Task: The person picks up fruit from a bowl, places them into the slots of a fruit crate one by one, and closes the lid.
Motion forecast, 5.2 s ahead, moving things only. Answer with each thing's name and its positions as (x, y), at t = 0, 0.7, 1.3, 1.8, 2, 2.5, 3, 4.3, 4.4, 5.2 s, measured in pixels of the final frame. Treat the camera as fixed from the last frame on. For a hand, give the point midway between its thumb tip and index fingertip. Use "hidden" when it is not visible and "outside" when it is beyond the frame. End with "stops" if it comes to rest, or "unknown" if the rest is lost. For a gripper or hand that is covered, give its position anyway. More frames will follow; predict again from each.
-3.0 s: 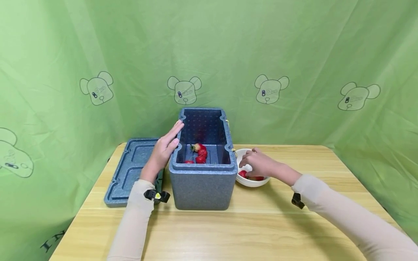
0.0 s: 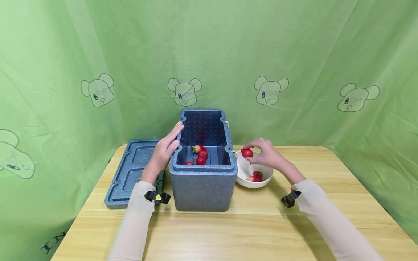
round red fruit: (247, 153) (243, 124) (225, 120) (218, 127) (216, 129) (214, 131) (209, 160) hidden hidden hidden
right hand: (255, 154) (252, 126) (234, 121) (227, 128) (225, 130) (223, 133) (221, 131) (251, 133) (253, 136) (260, 166)

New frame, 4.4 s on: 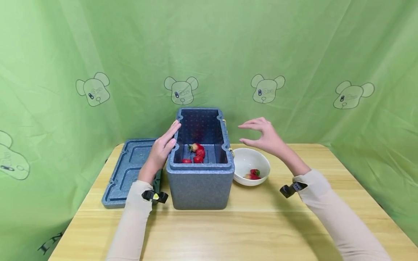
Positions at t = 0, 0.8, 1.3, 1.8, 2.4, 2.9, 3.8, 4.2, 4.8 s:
long red fruit with yellow end: (251, 177) (251, 177) (251, 177) (249, 173) (246, 172) (246, 172) (243, 170) (243, 166) (244, 159)
right hand: (250, 135) (257, 164) (256, 172) (256, 172) (254, 172) (256, 172) (252, 171) (253, 166) (255, 160)

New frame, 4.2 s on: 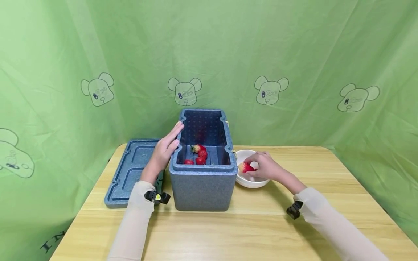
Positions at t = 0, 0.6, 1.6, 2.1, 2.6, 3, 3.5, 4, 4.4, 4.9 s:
long red fruit with yellow end: (246, 167) (247, 161) (250, 144) (250, 133) (241, 124) (235, 124) (221, 129) (212, 138) (209, 140) (209, 143)
right hand: (255, 168) (257, 162) (260, 145) (259, 134) (251, 126) (245, 126) (231, 129) (221, 138) (219, 141) (219, 144)

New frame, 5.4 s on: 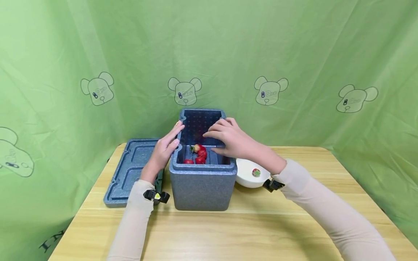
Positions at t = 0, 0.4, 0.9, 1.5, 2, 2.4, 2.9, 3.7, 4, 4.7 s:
right hand: (218, 143) (220, 141) (231, 135) (255, 139) (263, 152) (264, 162) (264, 167) (263, 172) stops

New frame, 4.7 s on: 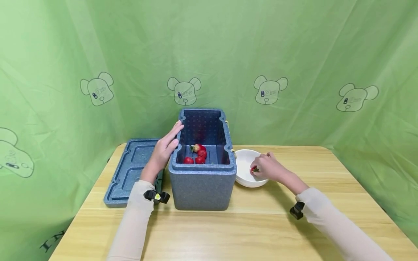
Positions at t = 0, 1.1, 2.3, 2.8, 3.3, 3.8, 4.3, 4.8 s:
small strawberry with green leaves: (254, 170) (246, 154) (238, 122) (227, 122) (217, 125) (209, 132) (206, 139) (207, 141)
right hand: (262, 173) (254, 155) (248, 125) (238, 124) (227, 127) (218, 134) (216, 143) (216, 144)

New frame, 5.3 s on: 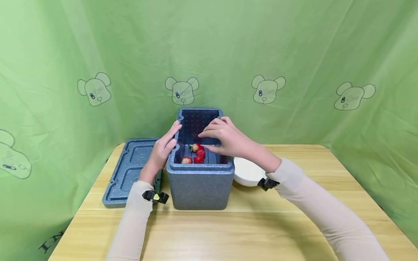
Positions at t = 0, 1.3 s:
right hand: (212, 142) (216, 133)

